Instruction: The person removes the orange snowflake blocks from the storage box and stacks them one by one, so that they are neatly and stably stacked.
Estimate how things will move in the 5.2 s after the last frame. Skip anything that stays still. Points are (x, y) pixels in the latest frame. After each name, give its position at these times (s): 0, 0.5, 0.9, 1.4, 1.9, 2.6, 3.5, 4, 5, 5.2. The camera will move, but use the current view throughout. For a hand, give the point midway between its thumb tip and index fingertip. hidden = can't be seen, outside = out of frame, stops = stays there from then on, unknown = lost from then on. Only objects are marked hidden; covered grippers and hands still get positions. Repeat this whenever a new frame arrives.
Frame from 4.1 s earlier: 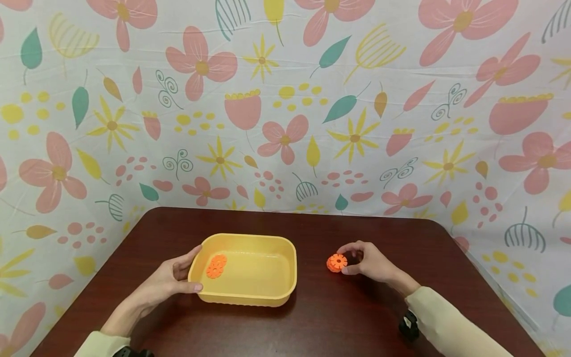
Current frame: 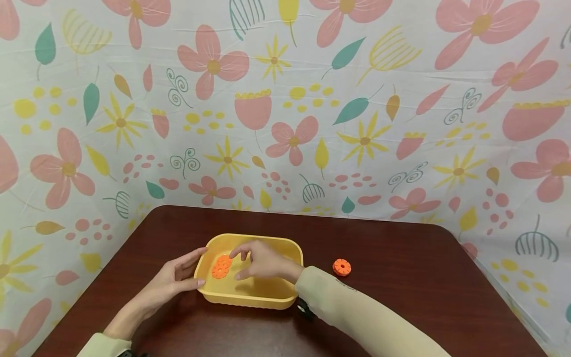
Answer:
orange snowflake block: (219, 272) (219, 272) (220, 271) (226, 280) (232, 283) (239, 274) (244, 276) (253, 268) (296, 257) (308, 252)
right hand: (242, 269) (233, 270) (228, 275) (238, 281) (244, 283) (252, 275) (255, 275) (264, 269) (307, 257) (318, 253)

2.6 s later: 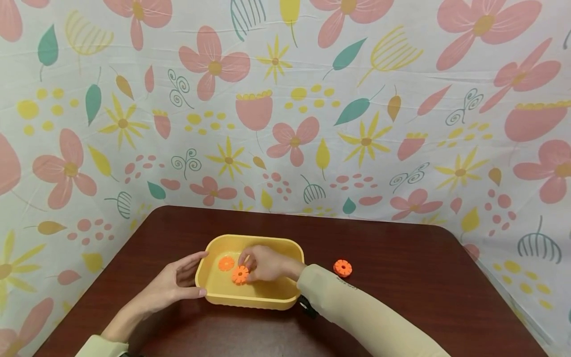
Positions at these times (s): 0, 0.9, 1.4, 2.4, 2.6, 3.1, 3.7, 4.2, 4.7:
orange snowflake block: (240, 275) (245, 276) (254, 268) (297, 258) (309, 253) (335, 253) (346, 260) stops
right hand: (253, 276) (256, 275) (265, 269) (308, 258) (319, 254) (345, 254) (357, 261) stops

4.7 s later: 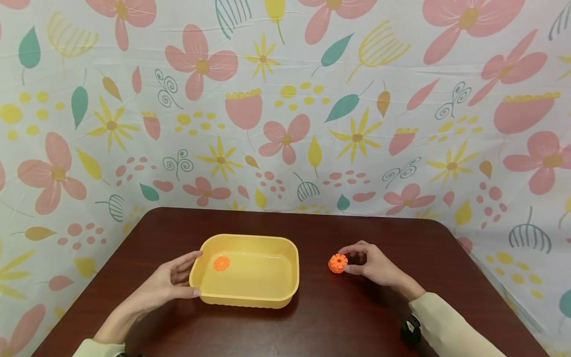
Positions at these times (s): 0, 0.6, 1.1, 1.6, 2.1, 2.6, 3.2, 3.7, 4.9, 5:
right hand: (350, 261) (351, 263) (351, 261) (350, 258) (334, 254) (315, 252) (278, 253) (255, 263) (236, 270) (236, 270)

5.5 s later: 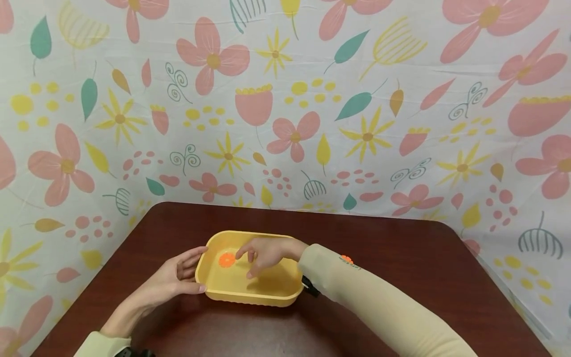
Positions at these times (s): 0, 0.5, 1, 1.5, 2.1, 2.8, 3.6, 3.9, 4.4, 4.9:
orange snowflake block: (227, 260) (227, 260) (227, 260) (227, 260) (237, 273) (247, 280) (253, 276) (255, 276) (254, 278) (258, 274)
right hand: (251, 268) (250, 259) (242, 260) (238, 265) (248, 275) (263, 276) (264, 277) (265, 278) (267, 278) (270, 271)

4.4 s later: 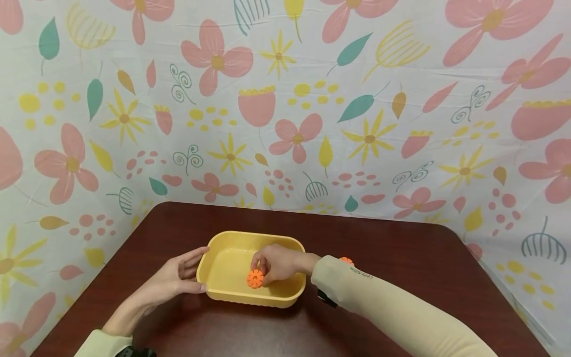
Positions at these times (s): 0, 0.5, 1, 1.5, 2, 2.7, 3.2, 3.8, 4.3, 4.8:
orange snowflake block: (255, 279) (259, 274) (268, 262) (284, 256) (305, 252) (338, 255) (349, 260) (348, 262) stops
right hand: (268, 278) (271, 272) (280, 263) (295, 256) (317, 254) (349, 257) (360, 262) (361, 264) (359, 264) (356, 265)

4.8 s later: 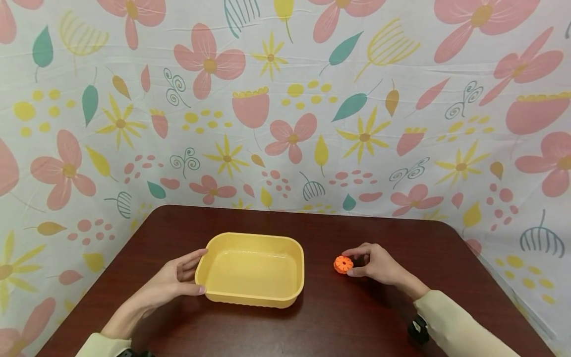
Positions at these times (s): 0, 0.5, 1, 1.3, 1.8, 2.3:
right hand: (354, 263) (356, 263) (354, 264) (354, 264) (359, 265) (372, 276)

